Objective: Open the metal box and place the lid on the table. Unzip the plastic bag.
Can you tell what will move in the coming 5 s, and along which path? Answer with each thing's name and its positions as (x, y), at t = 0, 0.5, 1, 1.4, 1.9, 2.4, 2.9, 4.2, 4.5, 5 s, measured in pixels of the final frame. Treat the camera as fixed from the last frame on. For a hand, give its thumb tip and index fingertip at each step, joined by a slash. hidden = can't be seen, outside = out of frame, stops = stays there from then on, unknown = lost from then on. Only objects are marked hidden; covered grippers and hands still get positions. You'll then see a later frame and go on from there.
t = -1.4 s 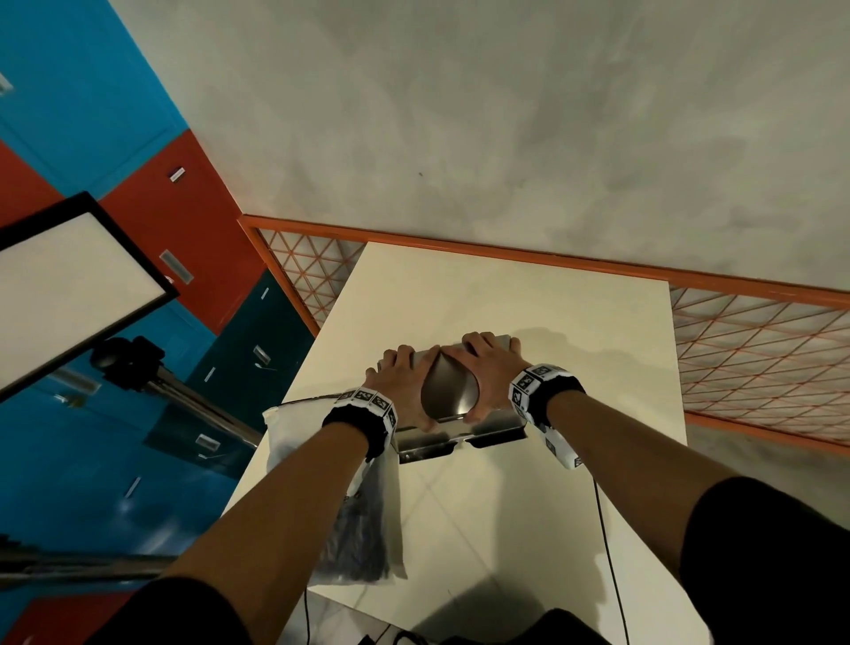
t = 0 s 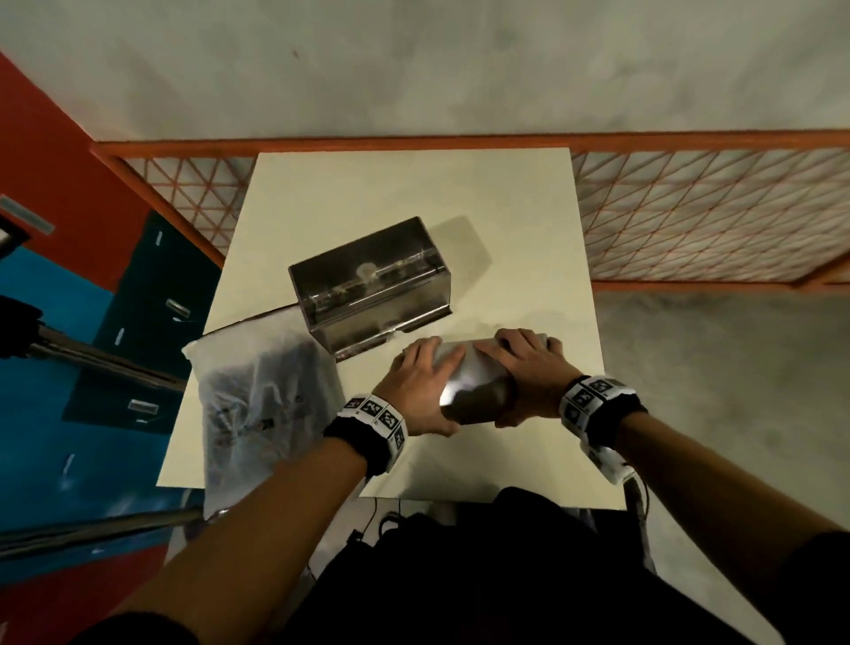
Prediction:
metal box lid: (474, 379) (519, 448) (517, 445) (514, 445) (515, 442) (496, 443) (414, 471) stops
translucent plastic zip bag: (263, 406) (263, 406) (263, 406) (263, 406) (263, 406) (263, 406) (264, 402) (238, 396) (228, 386) (251, 395)
bunch of black straws: (266, 419) (266, 419) (266, 419) (266, 419) (266, 419) (266, 419) (266, 415) (231, 412) (213, 396) (242, 402)
left hand: (459, 429)/(460, 346) (486, 485)/(493, 405) (488, 485)/(492, 409) (487, 486)/(493, 409) (487, 485)/(494, 410) (485, 446)/(471, 399) (257, 398)/(243, 393) (266, 422)/(242, 391) (252, 408)/(222, 377) (256, 383)/(245, 369)
right hand: (497, 430)/(479, 347) (526, 491)/(511, 405) (524, 493)/(511, 410) (520, 493)/(513, 412) (521, 493)/(514, 413) (497, 472)/(499, 413) (346, 406)/(361, 397) (247, 421)/(262, 375) (263, 420)/(263, 369) (256, 356)/(253, 358)

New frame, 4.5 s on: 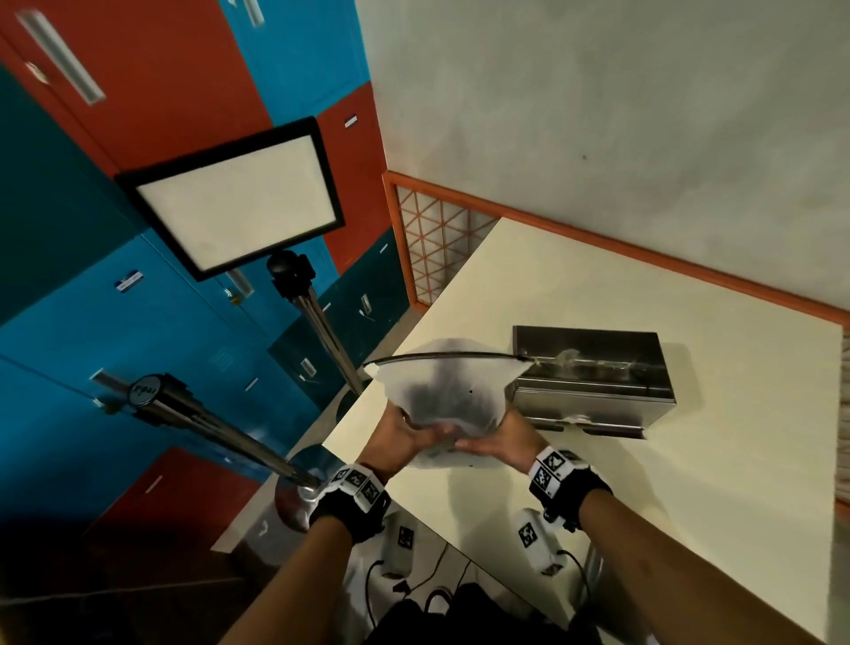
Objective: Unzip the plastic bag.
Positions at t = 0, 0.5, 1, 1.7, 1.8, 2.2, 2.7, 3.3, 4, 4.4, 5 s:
translucent plastic zip bag: (446, 403) (466, 422) (476, 422) (492, 418) (494, 419) (499, 435) (499, 429) (495, 422) (487, 429) (491, 421) (480, 430)
bunch of black straws: (446, 410) (472, 427) (480, 425) (491, 423) (493, 424) (504, 430) (501, 427) (497, 421) (493, 424) (501, 417) (485, 433)
left hand: (453, 431)/(435, 391) (467, 412)/(456, 394) (467, 388)/(451, 394) (484, 358)/(482, 367) (489, 356)/(484, 364) (542, 352)/(541, 347) (524, 351)/(519, 351) (492, 352)/(487, 354) (486, 358)/(479, 358) (455, 354)/(451, 359) (460, 356)/(453, 352)
right hand: (456, 445)/(465, 400) (480, 390)/(474, 390) (503, 368)/(493, 371) (539, 352)/(522, 367) (544, 350)/(530, 370) (545, 347)/(523, 355) (553, 343)/(543, 367) (547, 337)/(545, 347) (515, 360)/(511, 363) (532, 353)/(530, 358) (467, 355)/(463, 356)

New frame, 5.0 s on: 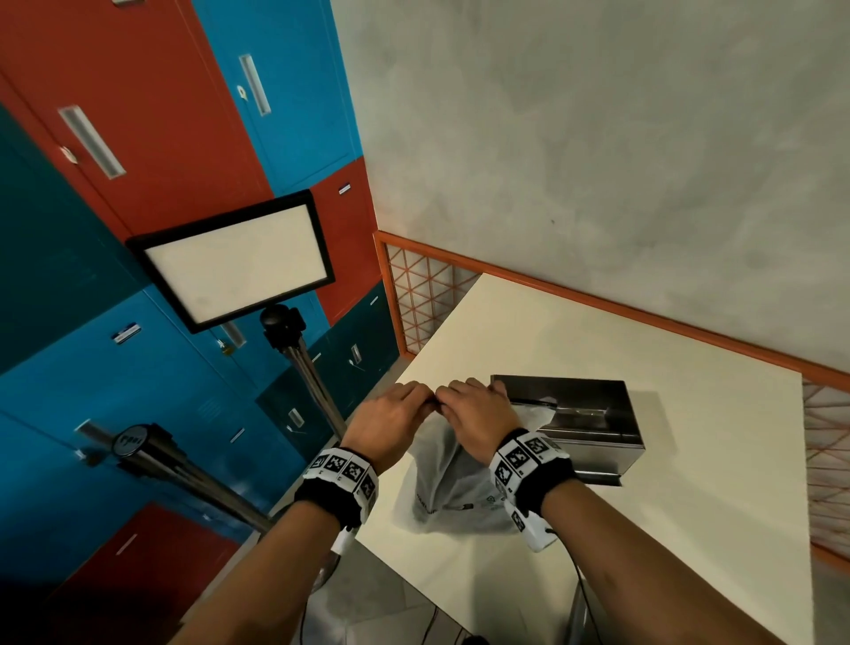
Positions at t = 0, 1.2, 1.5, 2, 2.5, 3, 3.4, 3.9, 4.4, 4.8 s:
left hand: (435, 404)/(430, 400) (401, 397)/(414, 384) (412, 392)/(424, 384) (426, 403)/(425, 400) (421, 401)/(425, 399) (403, 404)/(406, 403) (398, 404)/(402, 401) (401, 404)/(410, 397) (386, 403)/(400, 400) (413, 402)/(414, 410)
right hand: (443, 403)/(440, 403) (452, 395)/(450, 398) (433, 398)/(435, 398) (438, 396)/(439, 403) (435, 395)/(437, 403) (441, 395)/(442, 404) (441, 396)/(442, 404) (430, 400)/(422, 393) (443, 404)/(445, 406) (459, 407)/(466, 413)

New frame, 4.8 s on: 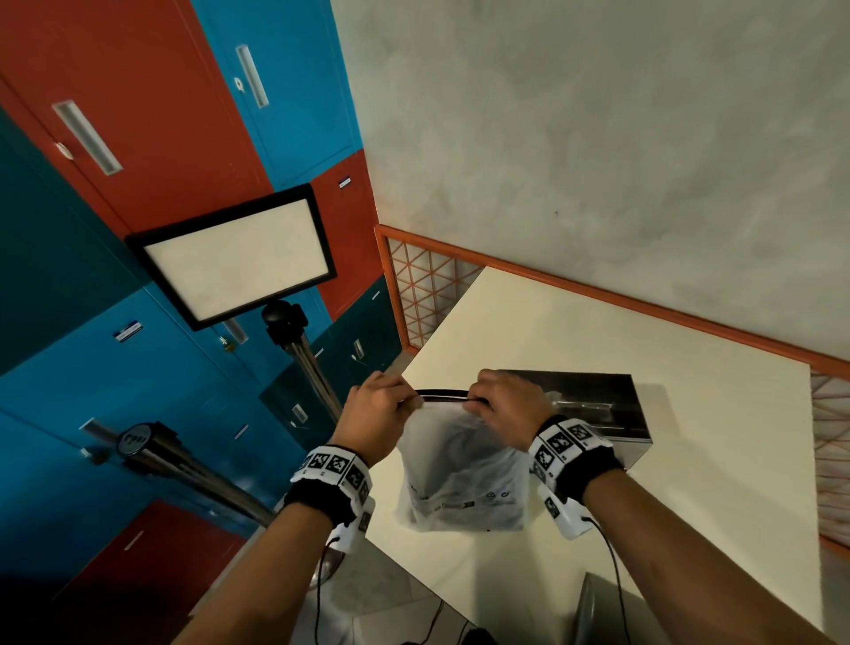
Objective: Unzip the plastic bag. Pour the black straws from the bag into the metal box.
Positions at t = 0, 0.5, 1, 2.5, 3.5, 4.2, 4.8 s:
translucent plastic zip bag: (464, 465) (461, 469) (461, 461) (466, 498) (468, 490) (465, 450) (475, 471)
bunch of black straws: (464, 472) (461, 473) (454, 429) (469, 474) (471, 474) (457, 432) (472, 453)
left hand: (418, 398)/(419, 406) (411, 395)/(409, 406) (419, 433)/(421, 364) (440, 442)/(437, 456) (442, 429)/(407, 442) (437, 460)/(436, 442) (444, 488)/(450, 478)
right hand: (465, 404)/(471, 409) (508, 408)/(525, 422) (513, 432)/(483, 387) (494, 441)/(492, 460) (501, 434)/(499, 458) (481, 422)/(488, 434) (516, 483)/(500, 466)

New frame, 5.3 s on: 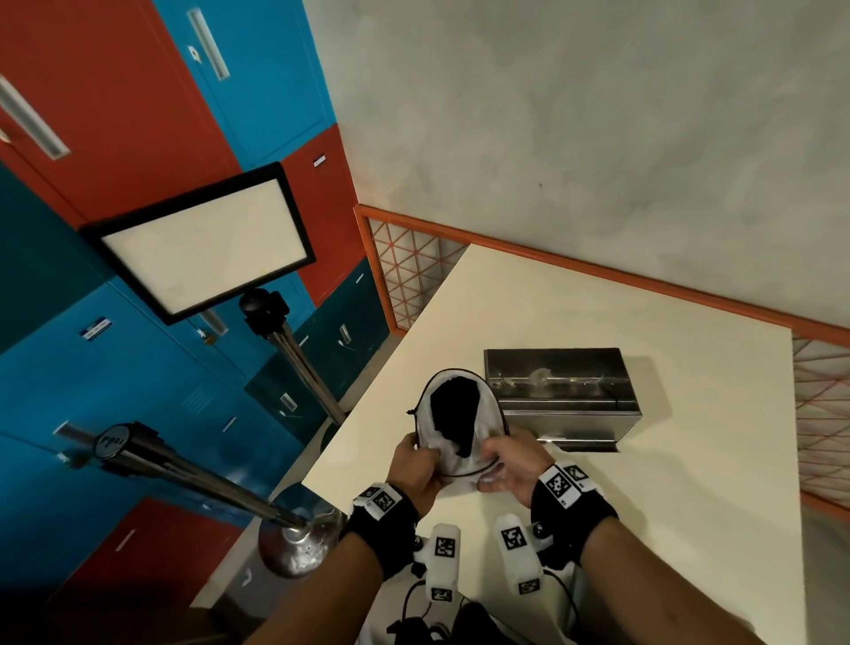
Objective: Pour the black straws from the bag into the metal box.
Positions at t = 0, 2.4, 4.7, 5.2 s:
translucent plastic zip bag: (460, 436) (471, 483) (473, 488) (491, 486)
bunch of black straws: (454, 414) (473, 461) (477, 444) (478, 445)
left hand: (439, 461)/(442, 434) (438, 435)/(438, 444) (419, 478)/(418, 462) (461, 515)/(437, 424)
right hand: (484, 460)/(477, 444) (502, 428)/(500, 436) (530, 465)/(518, 456) (544, 509)/(534, 457)

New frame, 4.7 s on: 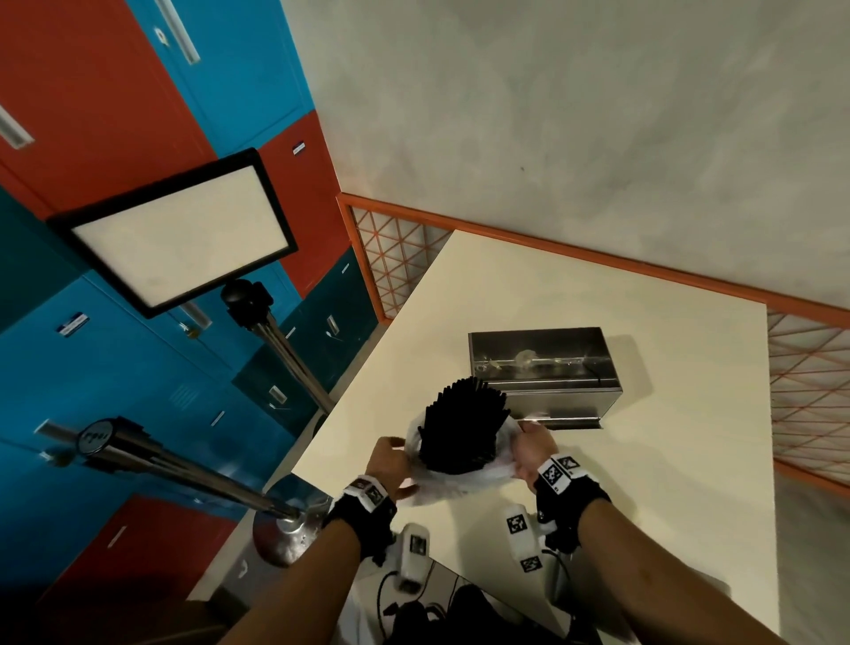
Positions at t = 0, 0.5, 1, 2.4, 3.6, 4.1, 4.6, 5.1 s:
translucent plastic zip bag: (461, 468) (478, 465) (467, 465) (426, 474) (597, 354) (589, 348) (581, 342) (580, 343)
bunch of black straws: (464, 426) (464, 425) (474, 423) (420, 441) (531, 336) (515, 346) (561, 347) (577, 344)
left hand: (407, 460)/(406, 446) (449, 494)/(423, 407) (453, 464)/(436, 432) (410, 490)/(411, 425) (555, 369)/(541, 338) (525, 378)/(506, 338) (542, 391)/(533, 342) (540, 388)/(535, 347)
right hand: (516, 443)/(504, 436) (530, 485)/(519, 436) (493, 469)/(492, 442) (433, 492)/(439, 439) (556, 350)/(560, 314) (553, 361)/(544, 323) (541, 371)/(533, 336) (609, 308)/(644, 297)

